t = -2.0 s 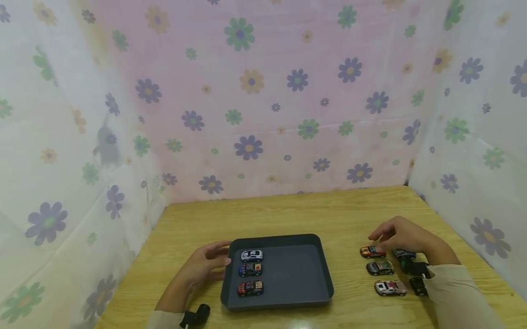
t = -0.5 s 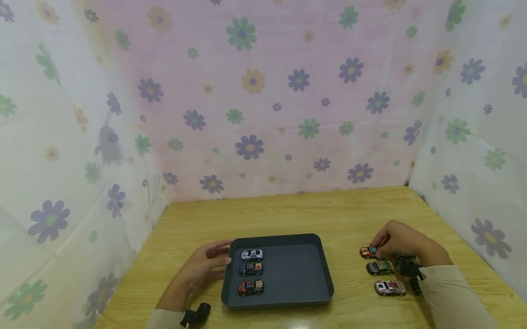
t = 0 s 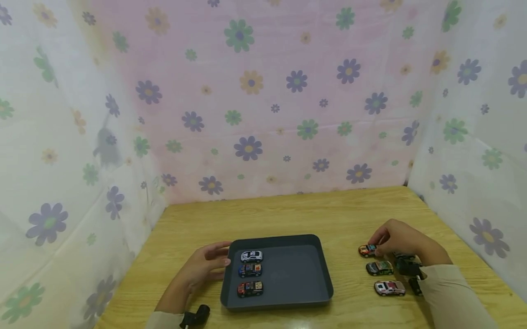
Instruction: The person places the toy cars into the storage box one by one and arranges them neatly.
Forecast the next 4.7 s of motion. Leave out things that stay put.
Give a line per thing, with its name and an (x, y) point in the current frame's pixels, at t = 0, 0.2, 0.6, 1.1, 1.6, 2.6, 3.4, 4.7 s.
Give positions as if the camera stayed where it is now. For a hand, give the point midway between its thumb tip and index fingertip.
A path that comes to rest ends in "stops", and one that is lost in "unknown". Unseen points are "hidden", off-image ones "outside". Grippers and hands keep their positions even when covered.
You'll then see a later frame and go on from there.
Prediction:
orange and red toy car: (370, 249) (368, 248) (362, 243) (352, 238) (337, 234) (312, 231) (296, 240) (284, 252)
right hand: (366, 249) (365, 248) (359, 243) (348, 237) (335, 233) (310, 231) (291, 240) (279, 250)

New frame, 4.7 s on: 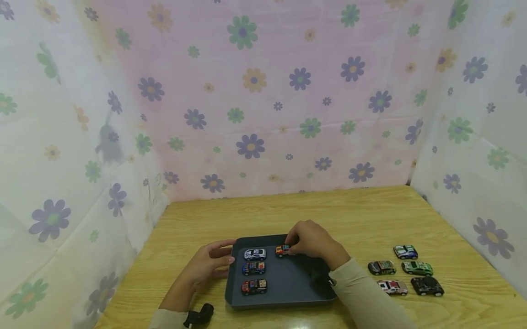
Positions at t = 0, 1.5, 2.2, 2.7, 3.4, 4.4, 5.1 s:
right hand: (281, 249) (280, 252) (281, 245) (300, 244) (339, 247) (371, 257) (374, 266)

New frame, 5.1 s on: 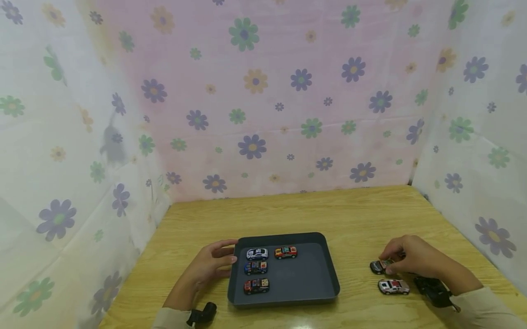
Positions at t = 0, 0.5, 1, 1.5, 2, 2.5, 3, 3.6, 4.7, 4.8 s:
dark gray and green toy car: (382, 267) (382, 266) (376, 260) (366, 252) (348, 242) (331, 232) (312, 234) (297, 246) (288, 262) (287, 263)
right hand: (376, 266) (376, 265) (370, 260) (361, 253) (343, 244) (325, 235) (308, 235) (291, 248) (281, 262) (280, 263)

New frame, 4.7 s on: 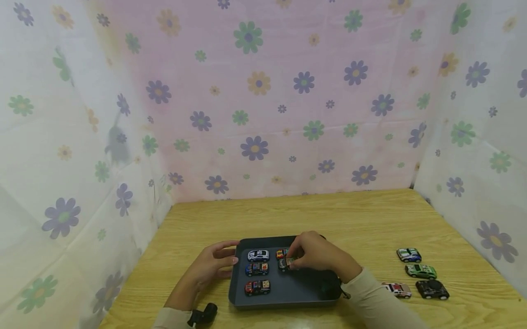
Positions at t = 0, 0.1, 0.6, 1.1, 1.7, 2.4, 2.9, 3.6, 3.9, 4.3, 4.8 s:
right hand: (282, 263) (282, 264) (280, 266) (280, 266) (280, 264) (303, 255) (346, 252) (387, 275) (392, 285) (394, 289) (394, 290)

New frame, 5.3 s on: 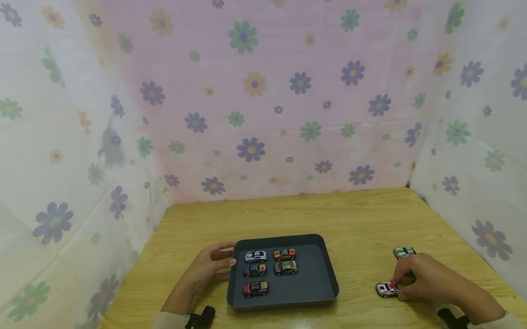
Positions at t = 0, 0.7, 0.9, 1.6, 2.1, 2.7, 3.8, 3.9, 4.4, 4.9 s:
white and red toy car: (390, 290) (384, 289) (383, 289) (369, 281) (353, 265) (329, 255) (298, 268) (297, 269) (293, 274) (290, 281)
right hand: (390, 291) (382, 292) (381, 292) (366, 282) (350, 266) (327, 254) (298, 269) (297, 270) (291, 275) (290, 281)

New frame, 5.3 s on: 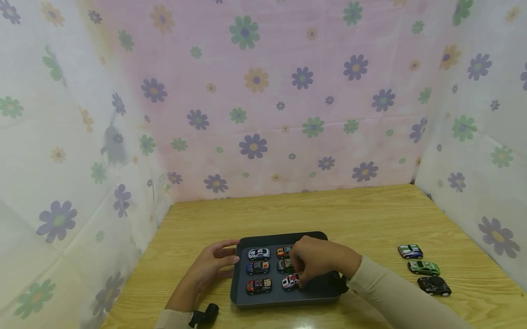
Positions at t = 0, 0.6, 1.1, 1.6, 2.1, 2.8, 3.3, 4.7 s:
right hand: (294, 280) (294, 284) (292, 279) (311, 259) (350, 241) (398, 232) (407, 242) (403, 248)

